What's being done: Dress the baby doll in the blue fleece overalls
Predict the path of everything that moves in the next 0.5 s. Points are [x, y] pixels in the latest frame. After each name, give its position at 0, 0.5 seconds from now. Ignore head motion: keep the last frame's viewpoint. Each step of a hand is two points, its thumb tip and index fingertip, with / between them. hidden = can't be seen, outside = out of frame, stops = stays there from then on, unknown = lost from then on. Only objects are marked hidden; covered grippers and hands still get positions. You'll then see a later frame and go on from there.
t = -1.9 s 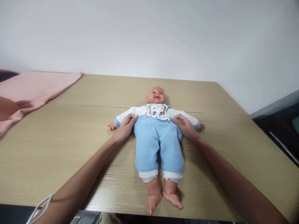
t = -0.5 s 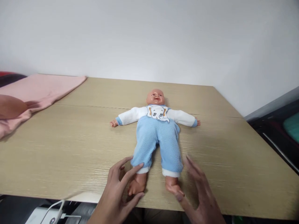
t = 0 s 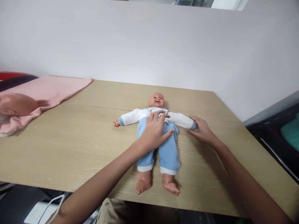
left hand: [173, 129]/[170, 116] [181, 121]/[179, 113]
right hand: [186, 128]/[189, 117] [185, 122]/[191, 108]

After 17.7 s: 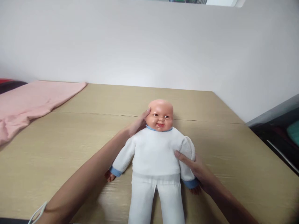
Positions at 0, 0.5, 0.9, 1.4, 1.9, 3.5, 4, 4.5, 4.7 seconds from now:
baby doll in white top: [156, 167] [154, 143] [154, 141] [154, 141] [154, 141] [152, 132] stops
left hand: [149, 107]/[164, 120] [148, 98]/[158, 105] [148, 99]/[156, 108] [148, 100]/[154, 104] [148, 100]/[152, 103] [137, 111]/[137, 110] outside outside outside

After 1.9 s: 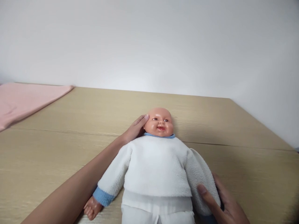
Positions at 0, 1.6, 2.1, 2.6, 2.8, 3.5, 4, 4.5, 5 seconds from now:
left hand: [149, 113]/[155, 117] [127, 142]/[131, 135] outside outside unknown
right hand: [199, 182]/[195, 170] outside/[251, 218] unknown

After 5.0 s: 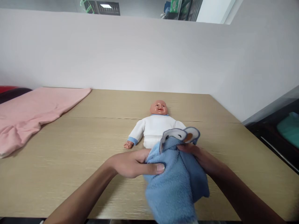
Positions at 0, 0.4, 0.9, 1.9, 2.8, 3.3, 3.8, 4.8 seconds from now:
blue fleece overalls: [174, 174] [178, 173] [180, 162] [175, 183] [169, 168] [171, 199] [168, 197] [166, 172]
left hand: [165, 172]/[162, 174] [172, 165]/[180, 165] [168, 146]/[170, 159] [158, 167]/[155, 161] [157, 155]/[156, 146] [158, 188]/[156, 179] [150, 183]/[149, 183] [147, 165]/[145, 157]
right hand: [174, 145]/[164, 143] [197, 196]/[162, 162] [204, 166]/[165, 155] [173, 171]/[173, 168] [168, 153]/[169, 152] unknown

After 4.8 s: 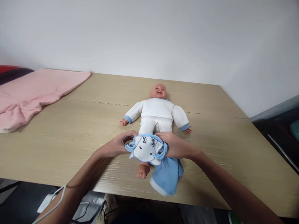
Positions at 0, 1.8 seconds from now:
blue fleece overalls: [158, 159] [164, 158]
left hand: [139, 151]/[138, 144] [165, 148]/[170, 146]
right hand: [153, 153]/[151, 148] [179, 170]/[176, 165]

